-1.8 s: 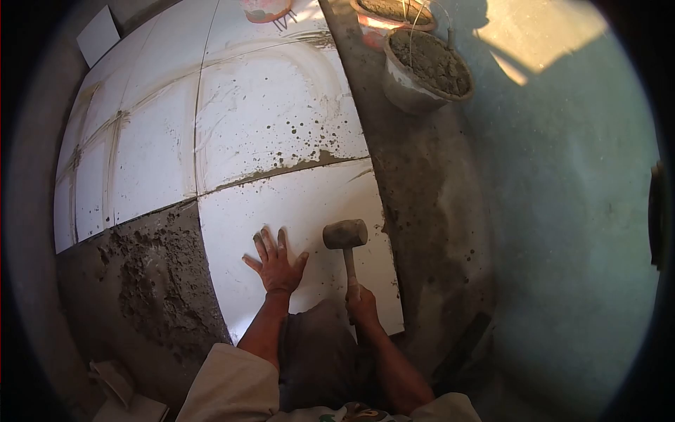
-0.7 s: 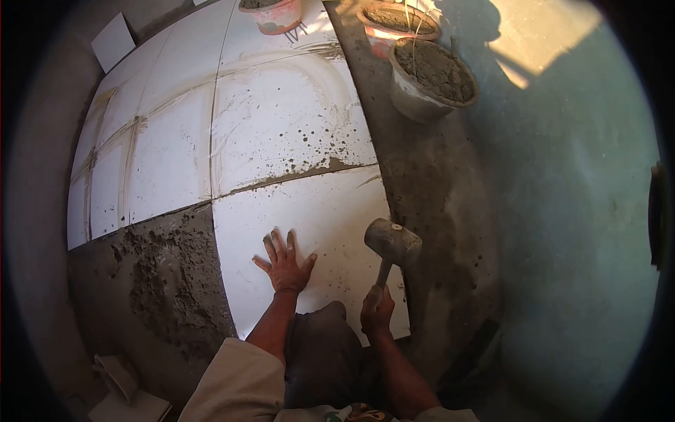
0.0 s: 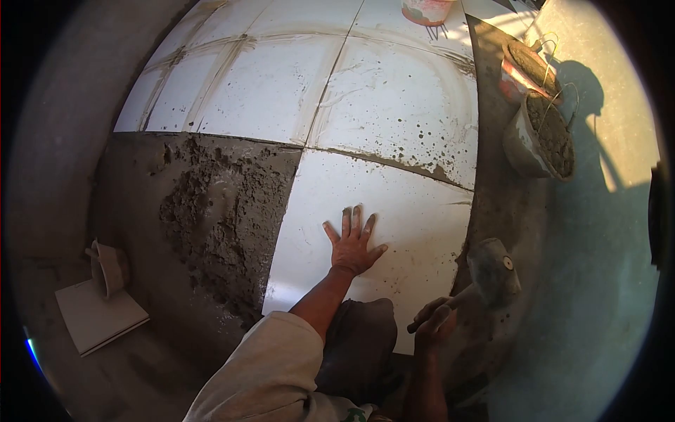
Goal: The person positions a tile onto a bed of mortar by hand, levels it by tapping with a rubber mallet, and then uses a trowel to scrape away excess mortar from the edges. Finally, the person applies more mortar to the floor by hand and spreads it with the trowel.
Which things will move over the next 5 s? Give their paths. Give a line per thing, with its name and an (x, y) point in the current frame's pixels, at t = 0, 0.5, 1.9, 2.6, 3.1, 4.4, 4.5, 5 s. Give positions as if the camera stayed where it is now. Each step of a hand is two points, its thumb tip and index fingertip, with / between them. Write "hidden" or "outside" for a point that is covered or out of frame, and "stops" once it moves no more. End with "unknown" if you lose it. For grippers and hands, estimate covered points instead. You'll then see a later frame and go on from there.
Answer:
rubber mallet with wooden handle: (487, 277) (460, 267) (455, 287) (358, 212) (357, 200) (354, 188) (350, 197) (372, 187)
right hand: (447, 306)/(430, 310) (431, 301)/(417, 309) (440, 332)/(435, 340) (369, 251)/(375, 257) (366, 243)/(376, 249) (351, 230)/(361, 235) (367, 238)/(377, 244) (368, 235)/(377, 240)

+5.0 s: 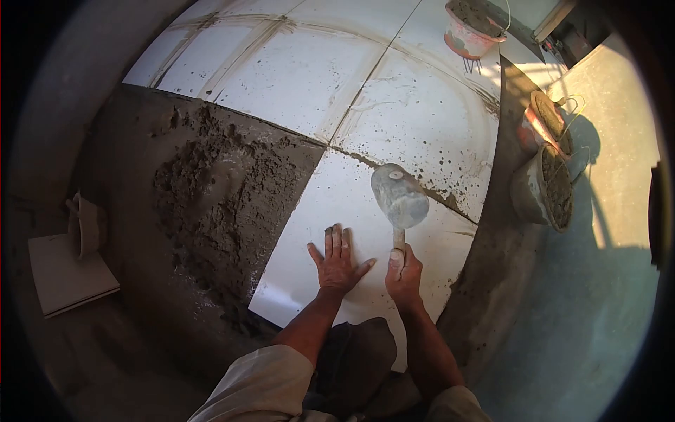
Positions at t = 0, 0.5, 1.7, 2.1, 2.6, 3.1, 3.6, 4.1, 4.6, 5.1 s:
rubber mallet with wooden handle: (400, 204) (379, 216) (395, 206) (394, 195) (367, 182) (357, 182) (354, 200) (461, 257) (392, 254) (406, 250)
right hand: (389, 250)/(392, 256) (383, 261)/(390, 268) (382, 257)/(386, 262) (386, 255)/(388, 262) (371, 238)/(378, 249) (366, 238)/(375, 247) (365, 248)/(374, 256) (425, 299)/(417, 302) (391, 301)/(395, 309) (399, 291)/(402, 302)

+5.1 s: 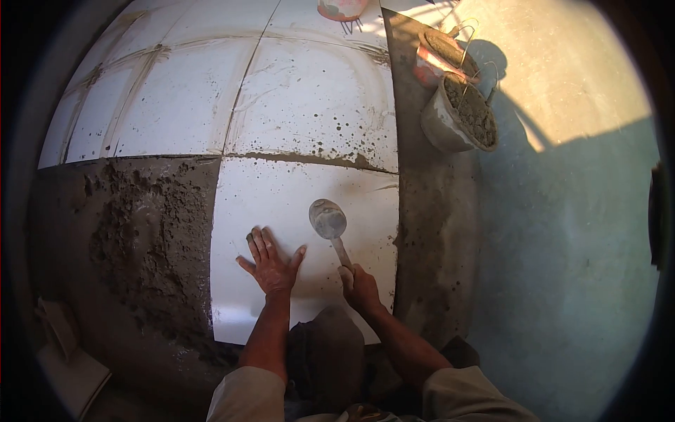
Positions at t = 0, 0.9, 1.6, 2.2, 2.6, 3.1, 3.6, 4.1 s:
rubber mallet with wooden handle: (330, 226) (363, 252) (337, 265) (322, 231) (344, 222) (348, 238) (489, 310) (472, 327)
left hand: (302, 251)/(263, 229) (303, 250)/(262, 231) (301, 249)/(262, 231) (303, 251)/(263, 231) (300, 252)/(262, 230) (300, 249)/(262, 229) (304, 251)/(264, 229) (290, 261)/(265, 231)
right hand: (339, 268)/(348, 277) (395, 279)/(410, 275) (368, 290)/(383, 285) (341, 273)/(352, 276) (351, 274)/(357, 277) (359, 288)/(364, 292) (479, 361)/(467, 379) (470, 375)/(465, 383)

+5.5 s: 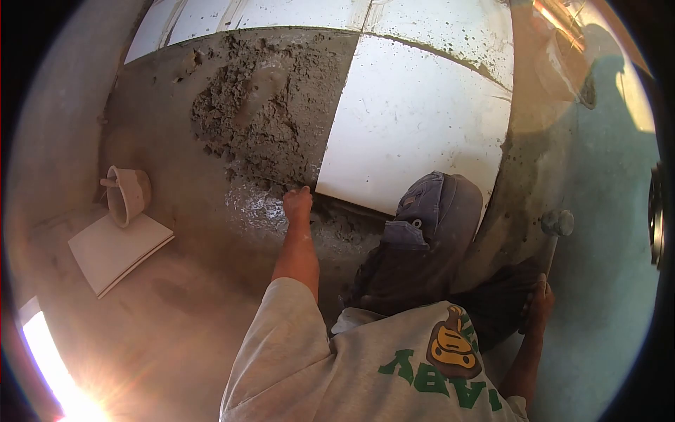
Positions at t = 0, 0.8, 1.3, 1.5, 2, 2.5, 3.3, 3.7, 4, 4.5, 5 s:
rubber mallet with wooden handle: (556, 229) (558, 227) (562, 229) (562, 226) (573, 246) (596, 287) (537, 244) (537, 206) (535, 219) stops
left hand: (306, 186)/(306, 196) (309, 182)/(302, 184) (346, 178)/(338, 167) (359, 177)/(349, 162) (407, 161)/(400, 131) (430, 153)/(424, 107) (432, 150)/(418, 103) (429, 148)/(417, 104) (388, 151)/(367, 141) (347, 352)/(345, 347) (298, 412)/(301, 401)
right hand: (545, 273)/(536, 290) (544, 271)/(537, 285) (544, 271)/(536, 285) (545, 270)/(537, 285) (545, 292)/(534, 303) (559, 333)/(546, 342) (533, 284)/(538, 293) (540, 241)/(542, 245) (549, 259)/(553, 256) (549, 286)/(548, 281) (588, 373)/(587, 375)

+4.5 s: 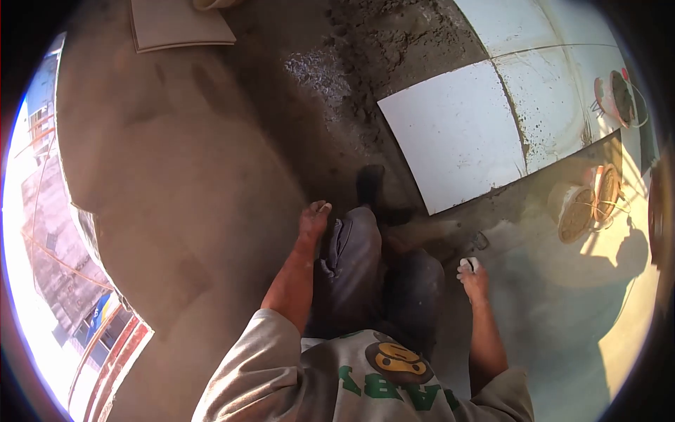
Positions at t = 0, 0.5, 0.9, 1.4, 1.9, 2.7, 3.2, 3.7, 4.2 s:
left hand: (328, 206)/(323, 205) (290, 220)/(288, 216) (294, 181)/(293, 150) (296, 248)/(294, 245) (285, 263)/(284, 254) (406, 157)/(396, 125) (380, 70)/(370, 48) (396, 212)/(391, 191) (368, 160)/(361, 145)
right hand: (464, 262)/(463, 262) (473, 297)/(470, 302) (484, 364)/(483, 365) (484, 372)/(481, 374) (474, 347)/(475, 344) (423, 342)/(417, 341) (323, 280)/(330, 279) (385, 261)/(383, 269) (392, 276)/(390, 287)

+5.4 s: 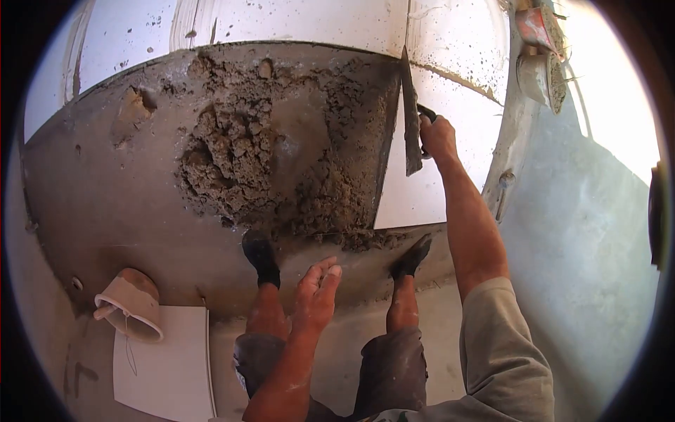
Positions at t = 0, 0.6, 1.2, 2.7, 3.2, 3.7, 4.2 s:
long rectangular trowel: (411, 114) (384, 236) (380, 254) (380, 255) (353, 268) (377, 260) (376, 253)
left hand: (334, 268)/(330, 261) (341, 266)/(336, 259) (344, 271)/(339, 262) (344, 272)/(340, 265) (348, 272)/(345, 266) stops
right hand: (422, 116)/(430, 125) (395, 241)/(403, 245) (391, 263)/(399, 264) (389, 264)/(399, 267) (363, 278)/(374, 280) (385, 267)/(392, 271) (383, 260)/(388, 263)

